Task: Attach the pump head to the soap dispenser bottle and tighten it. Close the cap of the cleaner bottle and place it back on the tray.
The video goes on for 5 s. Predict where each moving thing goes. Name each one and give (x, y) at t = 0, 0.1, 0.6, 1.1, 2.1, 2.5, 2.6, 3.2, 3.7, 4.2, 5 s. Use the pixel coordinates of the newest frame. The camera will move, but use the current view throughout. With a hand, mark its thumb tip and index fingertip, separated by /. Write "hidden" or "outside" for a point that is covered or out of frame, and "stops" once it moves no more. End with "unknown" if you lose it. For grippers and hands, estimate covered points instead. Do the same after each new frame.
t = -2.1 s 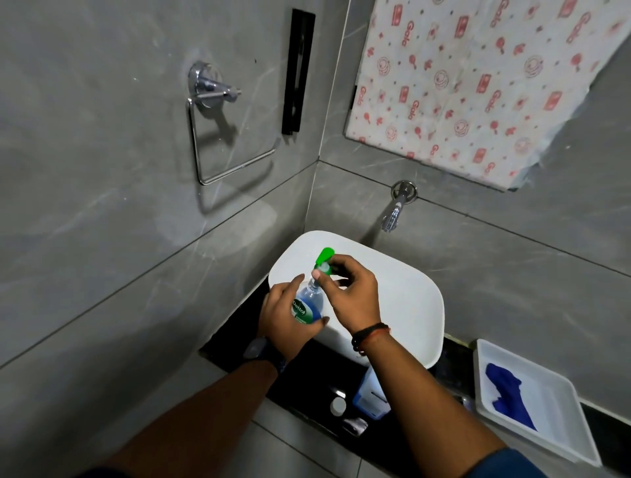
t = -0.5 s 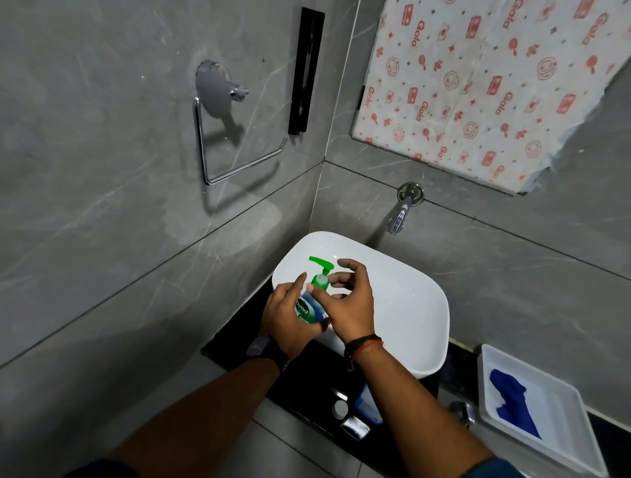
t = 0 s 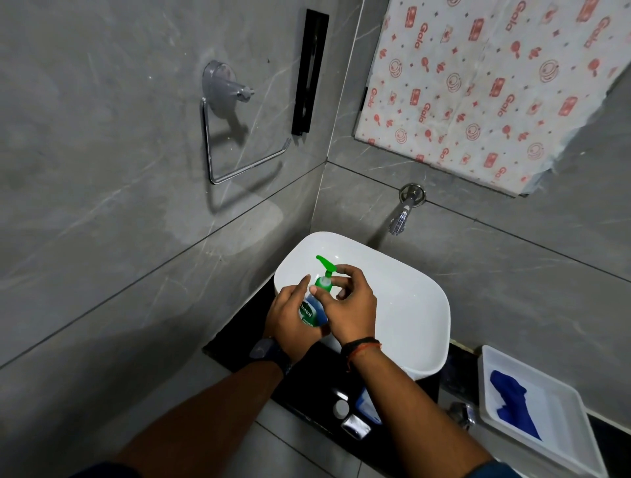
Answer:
clear soap dispenser bottle with green label: (313, 309) (312, 308) (308, 308) (280, 306) (256, 325) stops
green pump head: (326, 272) (325, 272) (317, 275) (282, 281) (254, 307) stops
translucent cleaner bottle with blue liquid: (368, 406) (368, 406) (368, 406) (368, 406) (368, 406) (368, 406) (368, 406) (396, 384) (398, 393) (410, 395) (406, 384)
white bottle cap: (341, 408) (341, 408) (341, 408) (341, 408) (341, 408) (341, 408) (341, 408) (358, 384) (373, 362) (389, 358) (416, 350)
left hand: (327, 318)/(307, 273) (328, 320)/(307, 274) (326, 325)/(303, 275) (299, 319)/(277, 284) (275, 342)/(250, 307) (297, 341)/(260, 310) (317, 346)/(284, 317) (347, 419)/(345, 403) (382, 370)/(373, 354) (419, 375)/(416, 354) (430, 374)/(435, 338)
right hand: (310, 286)/(331, 268) (311, 281)/(331, 264) (321, 269)/(316, 264) (308, 288)/(309, 279) (275, 367)/(289, 342) (338, 328)/(348, 317) (376, 327)/(385, 319) (379, 403)/(402, 377) (378, 410)/(400, 379) (390, 404)/(410, 369) (387, 389)/(409, 356)

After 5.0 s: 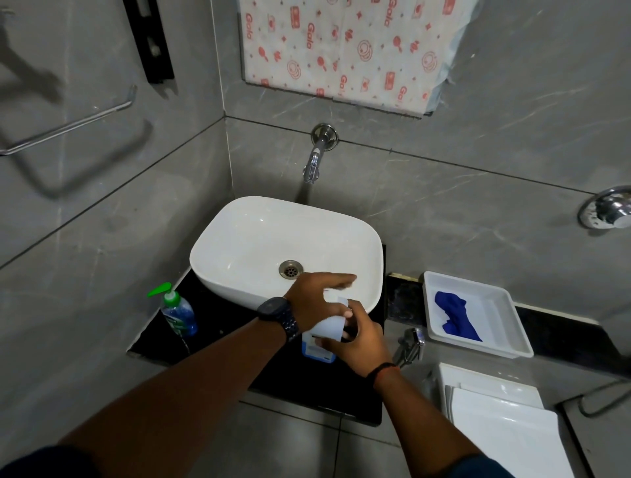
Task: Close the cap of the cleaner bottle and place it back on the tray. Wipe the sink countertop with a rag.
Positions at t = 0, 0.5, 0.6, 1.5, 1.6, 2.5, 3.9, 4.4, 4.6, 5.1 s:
translucent cleaner bottle with blue liquid: (323, 332) (324, 329) (324, 329) (381, 290) (395, 278) (503, 291) (495, 292) stops
white bottle cap: (332, 295) (331, 291) (329, 291) (402, 252) (415, 236) (521, 275) (511, 275) stops
blue rag: (456, 315) (456, 315) (456, 315) (456, 315) (456, 315) (456, 315) (470, 284) (369, 367) (343, 377) (324, 355)
left hand: (350, 315)/(352, 278) (345, 305)/(343, 284) (347, 307)/(345, 279) (375, 322)/(368, 276) (390, 309)/(381, 271) (462, 301)/(447, 276) (446, 295)/(440, 277) (335, 362)/(338, 342) (281, 364)/(280, 333) (234, 372)/(221, 328)
right hand: (315, 341)/(334, 303) (317, 332)/(336, 296) (317, 333)/(337, 297) (383, 301)/(399, 264) (393, 287)/(414, 252) (497, 286)/(523, 280) (468, 292)/(479, 276) (376, 364)/(385, 339) (350, 374)/(357, 349) (307, 351)/(322, 336)

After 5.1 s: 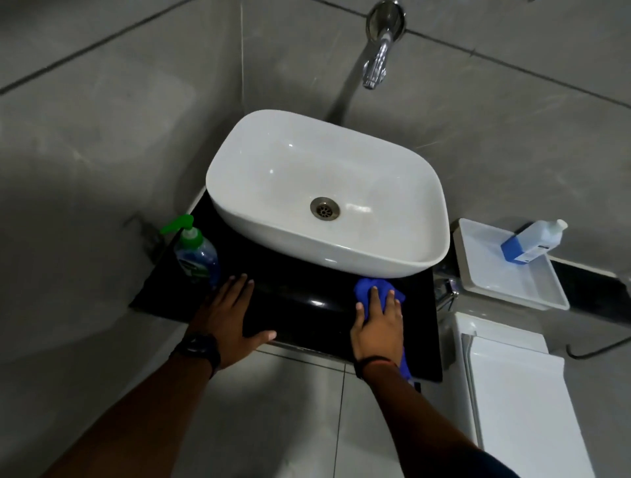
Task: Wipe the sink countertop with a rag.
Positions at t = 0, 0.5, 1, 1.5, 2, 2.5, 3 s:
blue rag: (380, 310) (277, 315) (396, 325) (336, 301) (347, 330) (366, 332) (477, 319)
left hand: (273, 330)/(250, 277) (262, 331)/(236, 278) (298, 336)/(269, 280) (294, 338)/(257, 279) (303, 334)/(256, 281) (314, 321)/(280, 284) (451, 319)/(442, 306)
right hand: (354, 305)/(369, 287) (262, 319)/(260, 294) (388, 326)/(392, 301) (312, 303)/(320, 280) (337, 342)/(335, 310) (348, 342)/(347, 317) (475, 317)/(484, 299)

